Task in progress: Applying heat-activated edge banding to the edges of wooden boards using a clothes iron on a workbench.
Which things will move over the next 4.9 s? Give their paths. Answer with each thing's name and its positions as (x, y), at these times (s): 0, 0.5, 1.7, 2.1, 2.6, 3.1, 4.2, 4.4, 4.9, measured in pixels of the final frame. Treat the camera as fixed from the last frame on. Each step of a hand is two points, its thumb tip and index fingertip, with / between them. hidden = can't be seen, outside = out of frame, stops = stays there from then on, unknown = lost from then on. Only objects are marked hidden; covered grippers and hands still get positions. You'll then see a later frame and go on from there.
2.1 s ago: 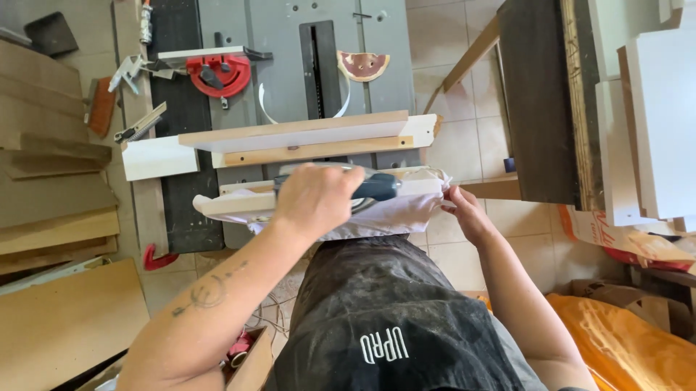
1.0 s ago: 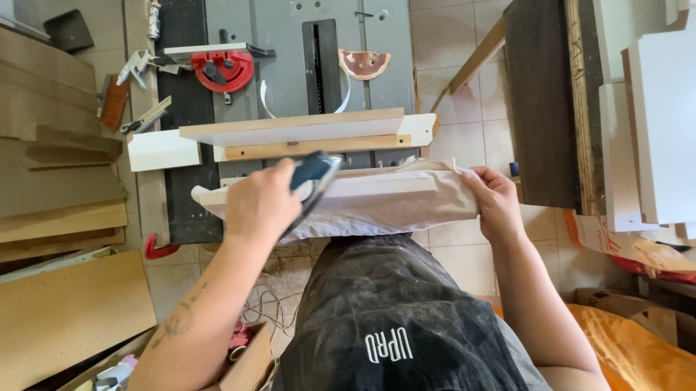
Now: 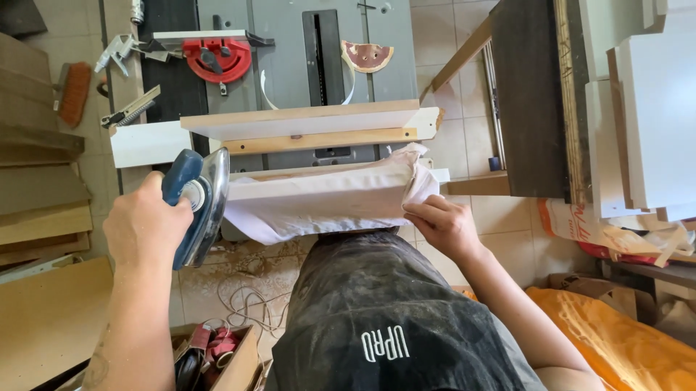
blue clothes iron: (197, 204) (147, 228) (66, 283) (84, 264) (107, 267) (156, 236) (156, 220) (146, 228) (154, 225)
pale pink cloth: (332, 198) (301, 206) (255, 215) (225, 222) (202, 222) (210, 23) (191, 62) stops
small white block: (151, 143) (151, 143) (151, 143) (151, 143) (151, 143) (151, 143) (101, 118) (58, 131) (242, 265)
left hand: (182, 197)/(166, 204) (131, 240)/(116, 235) (49, 297)/(35, 311) (76, 277)/(64, 288) (93, 279)/(95, 290) (142, 253)/(141, 260) (135, 236)/(134, 236) (139, 254)/(111, 245) (248, 297)/(224, 246)
right hand: (408, 213)/(408, 209) (331, 215)/(324, 207) (231, 254)/(253, 220) (183, 232)/(199, 236) (176, 205)/(173, 208) outside (111, 106)/(123, 99) (57, 103)/(77, 97) (217, 247)/(214, 232)

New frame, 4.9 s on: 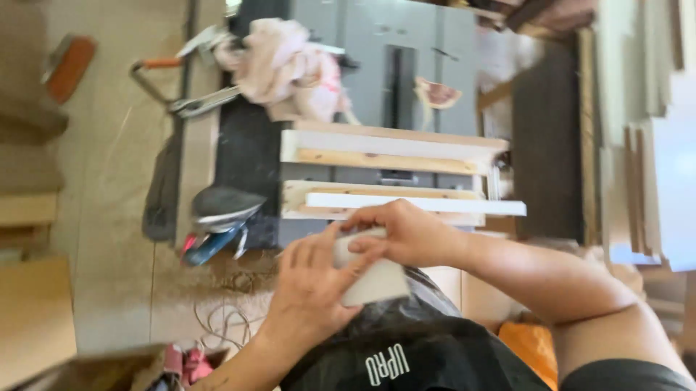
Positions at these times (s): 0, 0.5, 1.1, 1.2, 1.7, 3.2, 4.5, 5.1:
small white block: (370, 266) (414, 219) (429, 208) (441, 205) (501, 203) (459, 206) (349, 194) (345, 198)
left hand: (365, 300)/(378, 243) (405, 248)/(440, 203) (419, 232)/(453, 198) (428, 230)/(465, 197) (484, 222)/(523, 197) (442, 224)/(483, 199) (329, 213)/(375, 185) (335, 226)/(368, 185)
right hand: (359, 244)/(345, 229) (481, 264)/(476, 247) (473, 210)/(480, 200) (473, 209)/(480, 200) (477, 208)/(482, 203) (471, 210)/(478, 200) (483, 207)/(482, 210) (481, 207)/(487, 201)

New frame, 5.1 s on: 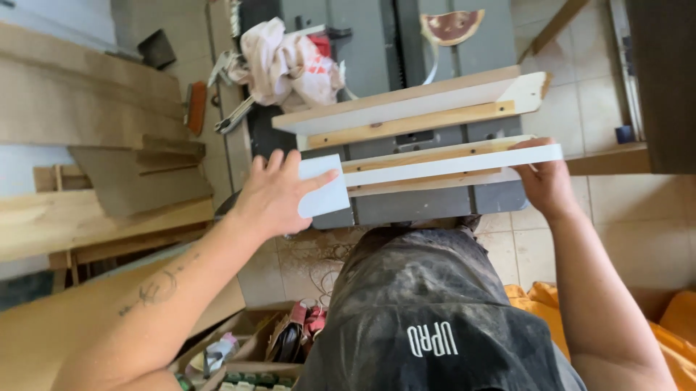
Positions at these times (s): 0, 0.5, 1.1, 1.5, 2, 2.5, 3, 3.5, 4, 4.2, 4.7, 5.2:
small white block: (315, 187) (434, 168) (524, 162) (529, 157) (461, 148) (458, 159) (438, 166) (316, 180) (345, 183) (293, 188) (290, 187) (270, 264)
left hand: (308, 214)/(335, 170) (413, 191)/(460, 154) (488, 185)/(548, 142) (495, 181)/(562, 134) (462, 187)/(477, 120) (458, 199)/(469, 129) (443, 204)/(445, 133) (321, 218)/(341, 160) (331, 211)/(371, 169) (274, 205)/(316, 173) (268, 208)/(307, 172) (299, 284)/(262, 248)
right hand: (513, 159)/(519, 150) (506, 163)/(511, 149) (508, 165)/(511, 160) (510, 166)/(514, 148) (528, 180)/(553, 149) (544, 156)/(552, 153) (560, 139)/(563, 131) (529, 138)/(528, 121) (504, 171)/(505, 161) (514, 168)/(507, 160) (507, 165)/(512, 161) (323, 194)/(305, 190)

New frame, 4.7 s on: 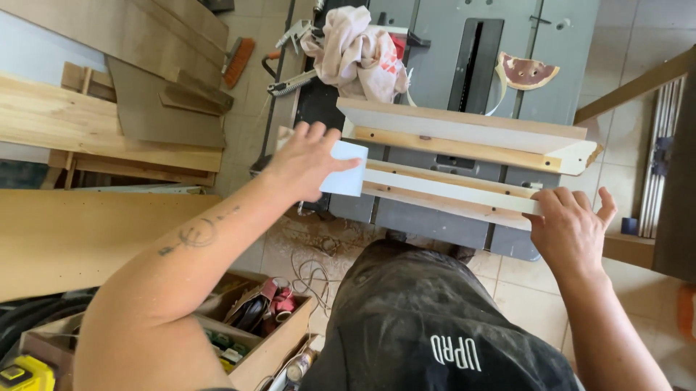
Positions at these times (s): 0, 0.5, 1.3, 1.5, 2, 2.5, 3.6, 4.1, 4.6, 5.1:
small white block: (336, 168) (296, 233) (301, 249) (301, 251) (305, 251) (314, 250) (339, 207) (350, 195) (360, 195) (332, 172)
left hand: (309, 180)/(357, 160) (314, 262)/(297, 215) (322, 275)/(293, 229) (323, 277)/(293, 232) (327, 280)/(297, 232) (334, 280)/(309, 230) (361, 215)/(325, 180) (377, 190)/(330, 169) (387, 186)/(335, 167) (364, 176)/(315, 146)
right hand: (538, 219)/(545, 217) (362, 186)/(347, 176) (348, 173)/(346, 174) (346, 175)/(341, 179) (332, 163)/(323, 158) (342, 172)/(339, 167) (558, 241)/(611, 203) (555, 223)/(557, 209) stops

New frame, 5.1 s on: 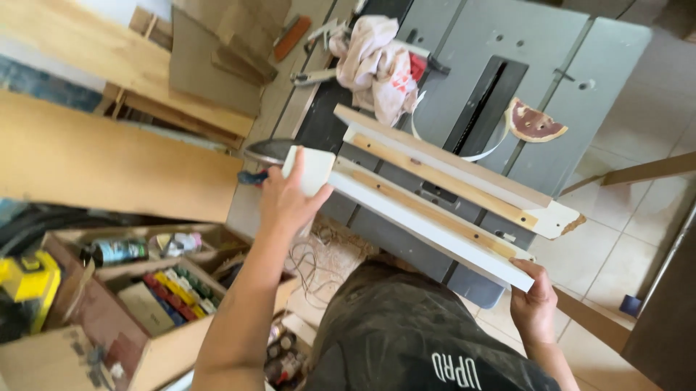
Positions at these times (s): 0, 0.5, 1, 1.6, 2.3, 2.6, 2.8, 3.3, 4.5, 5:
small white block: (308, 174) (324, 188) (380, 211) (499, 266) (500, 270) (464, 246) (368, 200) (271, 114) (316, 97) (302, 85)
left hand: (334, 185)/(301, 146) (315, 216)/(349, 183) (363, 234)/(407, 219) (460, 272)/(527, 269) (465, 279)/(534, 274) (427, 262)/(490, 251) (340, 221)/(390, 202) (271, 146)/(287, 94) (309, 116)/(334, 86) (286, 73)/(294, 53)

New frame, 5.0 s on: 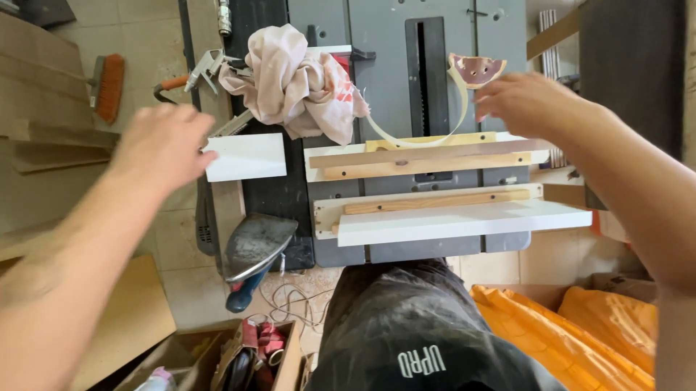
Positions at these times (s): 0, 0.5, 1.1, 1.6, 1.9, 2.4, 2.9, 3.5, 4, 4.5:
white edge banding strip: (422, 144) (436, 107) (486, 149) (423, 138) (427, 140) (427, 143) (421, 146) (429, 143) (427, 141) (408, 145)
left hand: (218, 161)/(210, 130) (278, 243)/(276, 209) (465, 186)/(457, 199) (353, 159)/(353, 153) (345, 156)/(347, 146) (333, 159)/(335, 149) (315, 160)/(314, 154) (321, 172)/(309, 170) (320, 170)/(306, 167) (316, 175)/(307, 168)
right hand: (513, 109)/(475, 119) (487, 103)/(480, 102) (608, 167)/(608, 135) (522, 148)/(526, 131) (535, 150)/(535, 138) (554, 151)/(553, 148) (557, 149)/(556, 147) (561, 151)/(563, 148) (428, 189)/(427, 148) (526, 163)/(523, 132)

